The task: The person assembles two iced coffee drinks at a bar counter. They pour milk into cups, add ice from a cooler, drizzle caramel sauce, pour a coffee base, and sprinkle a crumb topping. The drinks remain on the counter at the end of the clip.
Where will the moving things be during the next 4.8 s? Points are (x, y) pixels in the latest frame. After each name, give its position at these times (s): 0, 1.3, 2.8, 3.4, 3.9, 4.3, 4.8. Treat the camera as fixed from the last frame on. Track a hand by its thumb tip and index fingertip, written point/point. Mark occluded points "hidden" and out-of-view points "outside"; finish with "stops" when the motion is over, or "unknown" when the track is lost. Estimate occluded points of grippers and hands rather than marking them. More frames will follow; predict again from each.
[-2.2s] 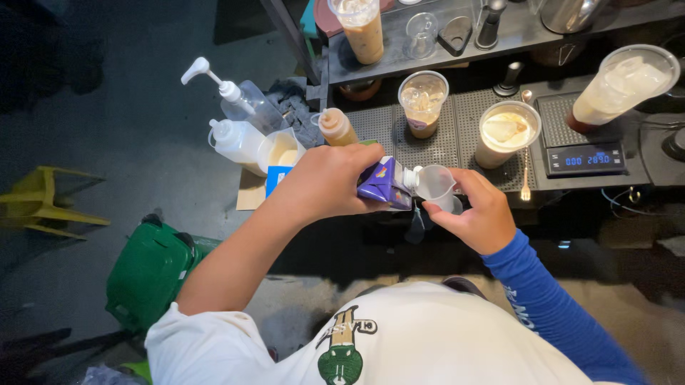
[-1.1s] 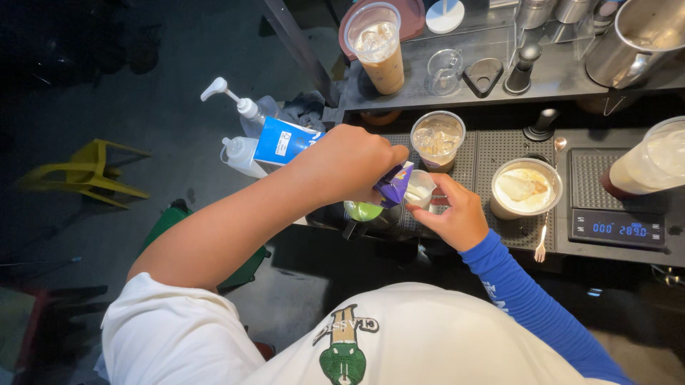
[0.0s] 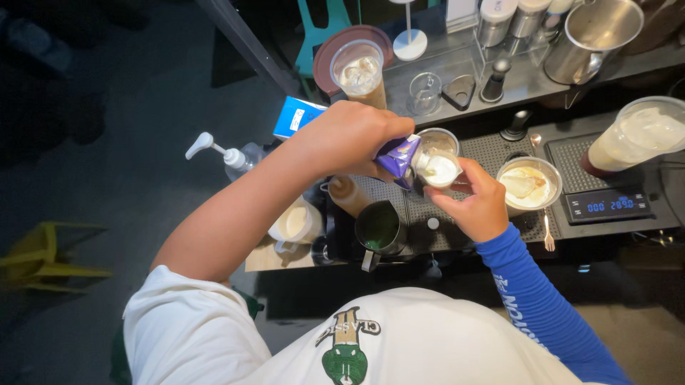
purple and blue milk carton: (345, 137) (322, 132) (374, 148) (374, 142) (373, 149) (372, 144) (359, 135)
small clear measuring cylinder: (441, 172) (434, 154) (463, 183) (465, 191) (461, 195) (459, 194) (458, 181)
left hand: (389, 183)/(399, 139) (337, 148)/(322, 103) (403, 186)/(419, 144) (418, 189)/(440, 157) (417, 191)/(441, 167) (423, 181)/(440, 168) (410, 180)/(430, 144)
right hand: (428, 190)/(445, 162) (437, 172)/(452, 153) (448, 199)/(470, 169) (451, 207)/(470, 178) (449, 212)/(464, 182) (448, 210)/(461, 184) (445, 198)/(460, 165)

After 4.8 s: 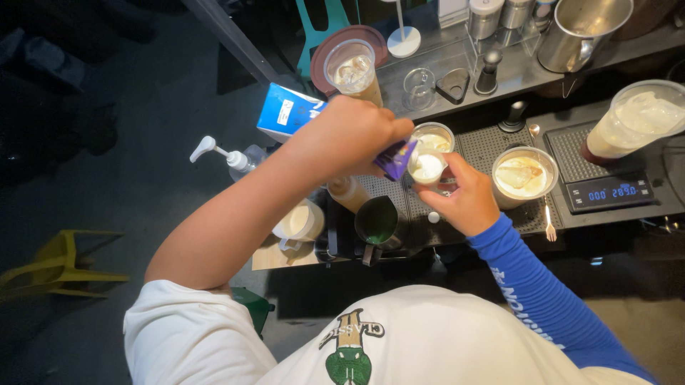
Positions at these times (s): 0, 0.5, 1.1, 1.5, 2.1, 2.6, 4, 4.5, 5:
purple and blue milk carton: (330, 130) (303, 102) (264, 122) (262, 128) (276, 128) (298, 103) (225, 188) (244, 230) (357, 305)
small clear measuring cylinder: (429, 171) (372, 85) (363, 61) (362, 57) (334, 47) (423, 45) (351, 171) (367, 175) (367, 175)
small white carton cap: (433, 217) (433, 217) (433, 217) (433, 217) (433, 217) (433, 217) hidden (435, 224) (429, 239)
left hand: (381, 171)/(394, 136) (318, 112)/(295, 58) (268, 111)/(241, 88) (264, 117)/(239, 92) (283, 117)/(251, 93) (318, 89)/(293, 52) (213, 186)/(184, 172) (240, 236)/(209, 212) (363, 323)/(335, 289)
right hand: (418, 188)/(431, 157) (366, 104)/(374, 67) (376, 82)/(374, 46) (383, 71)/(369, 39) (346, 36)/(331, 34) (419, 57)/(438, 31) (352, 182)/(354, 160) (423, 225)/(423, 215) (433, 248)/(426, 232)

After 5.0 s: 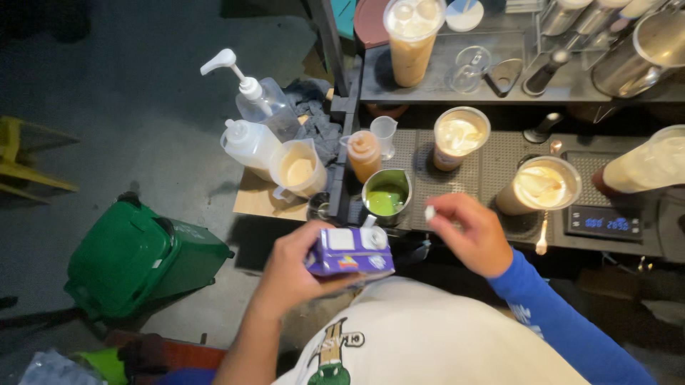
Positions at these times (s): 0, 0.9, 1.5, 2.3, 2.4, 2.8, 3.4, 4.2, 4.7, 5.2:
purple and blue milk carton: (351, 257) (429, 319) (280, 286) (230, 185) stops
small white carton cap: (430, 213) (455, 279) (295, 259) (209, 166) (206, 167) stops
long twisted bar spoon: (546, 217) (546, 217) (548, 218) (551, 220) (554, 219) (569, 225) (469, 173) (535, 151) (556, 174) (494, 233)
left hand: (358, 275)/(336, 234) (444, 330)/(414, 289) (295, 292)/(265, 274) (247, 189)/(211, 193) (250, 192)/(208, 194) (225, 220)/(169, 209) (479, 195)/(429, 162) (477, 150)/(435, 127) (478, 148)/(431, 122) (470, 219)/(446, 195)
right hand: (437, 221)/(434, 204) (475, 290)/(457, 275) (276, 254)/(305, 248) (555, 226)/(578, 228) (546, 223)/(565, 224) (572, 236)/(581, 243) (504, 213)/(507, 209) (567, 195)/(573, 189) (557, 195)/(566, 191) (524, 280)/(526, 276)

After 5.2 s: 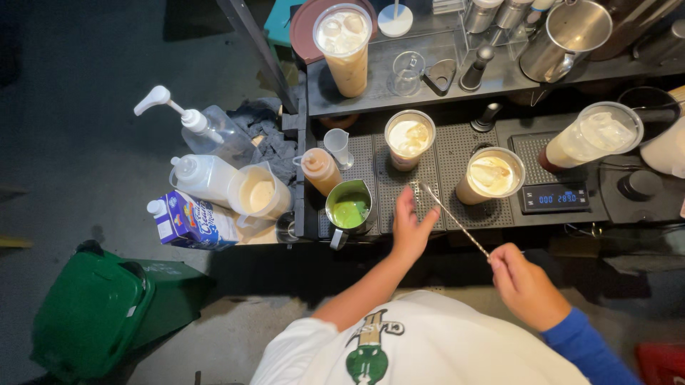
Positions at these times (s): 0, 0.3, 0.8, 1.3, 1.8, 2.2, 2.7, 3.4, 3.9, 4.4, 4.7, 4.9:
long twisted bar spoon: (458, 225) (439, 188) (502, 210) stops
left hand: (436, 213)/(411, 192) (398, 258)/(403, 267) (363, 296)/(358, 300) (436, 306)/(426, 306) outside outside outside outside outside outside outside outside
right hand: (494, 264)/(494, 260) (439, 235)/(446, 203) (428, 263)/(429, 241) outside outside outside outside outside outside outside outside outside

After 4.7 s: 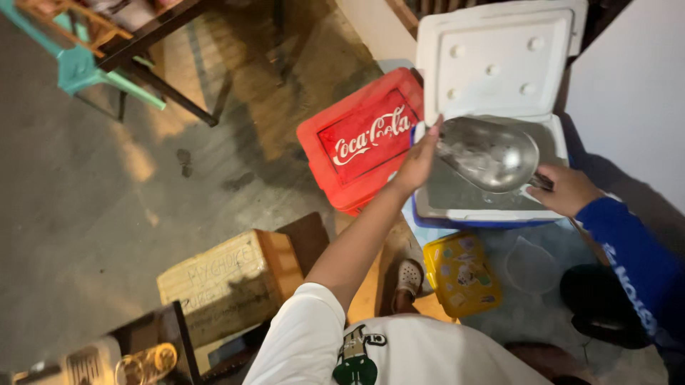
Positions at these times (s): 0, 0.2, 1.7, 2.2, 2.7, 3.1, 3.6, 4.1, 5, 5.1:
metal ice scoop: (490, 154) (482, 155) outside outside outside outside outside outside outside (219, 373)
left hand: (432, 128)/(440, 115) (398, 152)/(406, 126) outside outside outside outside outside outside outside outside
right hand: (522, 188)/(532, 178) (529, 194)/(534, 177) outside outside outside outside outside outside outside outside/(283, 381)

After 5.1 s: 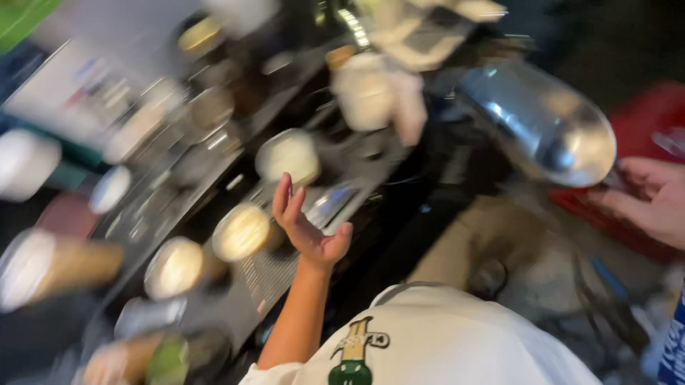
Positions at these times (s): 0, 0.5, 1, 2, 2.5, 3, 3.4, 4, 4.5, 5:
metal ice scoop: (541, 125) outside outside outside outside outside (616, 173) (262, 224) (235, 230) (249, 239)
left hand: (345, 220)/(298, 189) outside outside outside outside outside (504, 235)/(505, 235) (230, 240)/(181, 264) (222, 242)/(187, 244) (228, 241)/(190, 250)
right hand: (604, 193)/(602, 181) outside outside outside outside outside (684, 220)/(674, 209) (313, 225)/(313, 212) (276, 226)/(284, 214) (297, 245)/(301, 235)

